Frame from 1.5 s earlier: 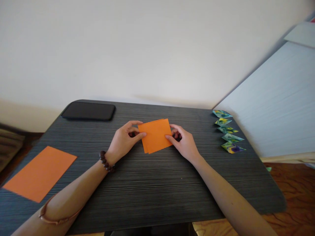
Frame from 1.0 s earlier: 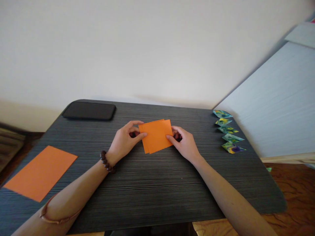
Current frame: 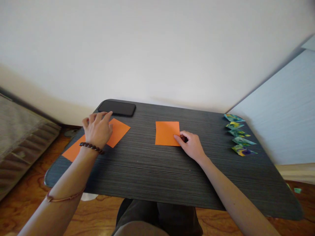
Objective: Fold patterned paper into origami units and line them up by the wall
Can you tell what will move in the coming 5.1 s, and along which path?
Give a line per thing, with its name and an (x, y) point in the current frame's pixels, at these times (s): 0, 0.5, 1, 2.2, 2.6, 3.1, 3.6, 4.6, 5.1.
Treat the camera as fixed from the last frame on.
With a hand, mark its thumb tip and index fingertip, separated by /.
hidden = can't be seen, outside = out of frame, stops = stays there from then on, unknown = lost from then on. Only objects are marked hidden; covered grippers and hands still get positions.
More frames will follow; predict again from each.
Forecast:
left hand: (115, 123)/(114, 113) (159, 124)/(162, 119) (163, 129)/(164, 129) (165, 131)/(165, 128) (165, 130)/(166, 131) (165, 131)/(166, 131) (165, 131)/(166, 131) (165, 130)/(166, 131) (165, 129)/(166, 130)
right hand: (175, 137)/(180, 142) (179, 135)/(180, 139) (178, 135)/(178, 136) (182, 140)/(173, 132) (177, 137)/(174, 133) (177, 138)/(175, 134) (176, 139)/(175, 134) (177, 137)/(176, 132) (177, 137)/(176, 132)

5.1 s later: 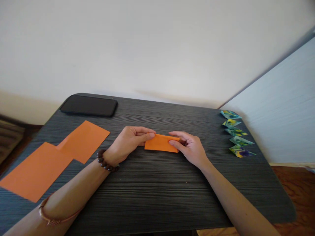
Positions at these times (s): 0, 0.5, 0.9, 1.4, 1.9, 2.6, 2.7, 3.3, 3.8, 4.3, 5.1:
orange paper square: (162, 143) (162, 142) (162, 143) (163, 151) (165, 155) (158, 140) (155, 136) (164, 147) (164, 147) (170, 146) (160, 150)
left hand: (156, 134)/(157, 134) (156, 135)/(157, 134) (156, 135)/(157, 134) (162, 143)/(163, 143) (163, 145)/(165, 146) (150, 132)/(151, 131) (149, 130)/(149, 129) (161, 144)/(161, 142) (157, 143)/(161, 143) (148, 133)/(152, 135) (153, 143)/(155, 144)
right hand: (171, 143)/(169, 135) (170, 143)/(169, 135) (170, 144)/(169, 135) (168, 146)/(166, 146) (168, 147)/(168, 148) (180, 142)/(179, 144) (181, 140)/(180, 143) (169, 147)/(166, 147) (172, 147)/(169, 148) (176, 145)/(174, 147) (171, 145)/(169, 147)

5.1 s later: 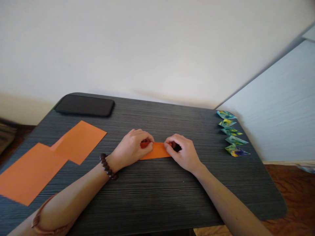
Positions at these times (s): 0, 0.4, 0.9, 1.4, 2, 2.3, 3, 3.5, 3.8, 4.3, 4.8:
left hand: (151, 144)/(152, 144) (156, 148)/(161, 145) (154, 146)/(159, 142) (152, 146)/(157, 142) (152, 146)/(158, 138) (152, 146)/(159, 138) (152, 147)/(158, 140) (152, 145)/(158, 139) (155, 145)/(158, 141) (158, 143)/(157, 140) (157, 143)/(157, 140)
right hand: (168, 145)/(166, 147) (167, 143)/(168, 142) (168, 146)/(163, 141) (168, 149)/(158, 141) (168, 149)/(158, 142) (167, 149)/(157, 142) (168, 149)/(157, 143) (168, 147)/(161, 142) (167, 147)/(161, 143) (173, 151)/(167, 149) (169, 148)/(164, 144)

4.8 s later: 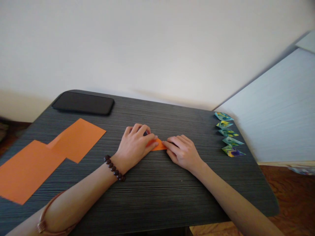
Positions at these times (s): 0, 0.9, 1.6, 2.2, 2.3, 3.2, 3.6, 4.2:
orange paper square: (159, 144) (159, 145) (153, 147) (150, 150) (151, 150) (157, 144) (154, 135) (156, 135)
left hand: (157, 142)/(156, 140) (158, 142)/(156, 139) (154, 141)/(153, 139) (149, 139)/(154, 140) (148, 138)/(152, 140) (151, 142)/(156, 140) stops
right hand: (168, 148)/(163, 144) (168, 146)/(163, 143) (166, 143)/(163, 137) (164, 143)/(161, 145) (166, 142)/(164, 145) (166, 140)/(164, 129) (160, 148)/(157, 142) (161, 149)/(158, 143)

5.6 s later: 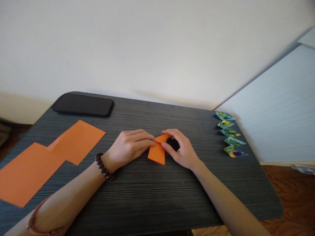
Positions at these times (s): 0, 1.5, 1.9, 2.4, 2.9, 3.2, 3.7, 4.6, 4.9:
orange paper square: (158, 149) (155, 136) stops
left hand: (150, 145)/(157, 145) (151, 142)/(151, 140) (154, 145)/(153, 142) (152, 144)/(154, 143) (155, 143)/(155, 142) (155, 144)/(154, 142) (152, 145)/(156, 144) stops
right hand: (164, 144)/(162, 134) (162, 150)/(160, 140) (162, 145)/(160, 145) (163, 145)/(160, 143) (163, 142)/(164, 143) stops

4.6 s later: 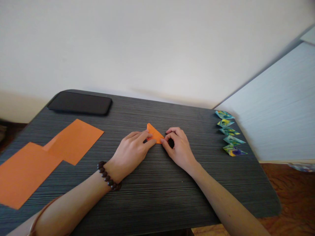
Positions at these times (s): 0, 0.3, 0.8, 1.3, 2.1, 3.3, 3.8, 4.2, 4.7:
left hand: (151, 144)/(155, 142) (151, 144)/(155, 143) (150, 147)/(155, 145) (149, 145)/(155, 144) (148, 145)/(155, 144) (148, 141)/(155, 136) stops

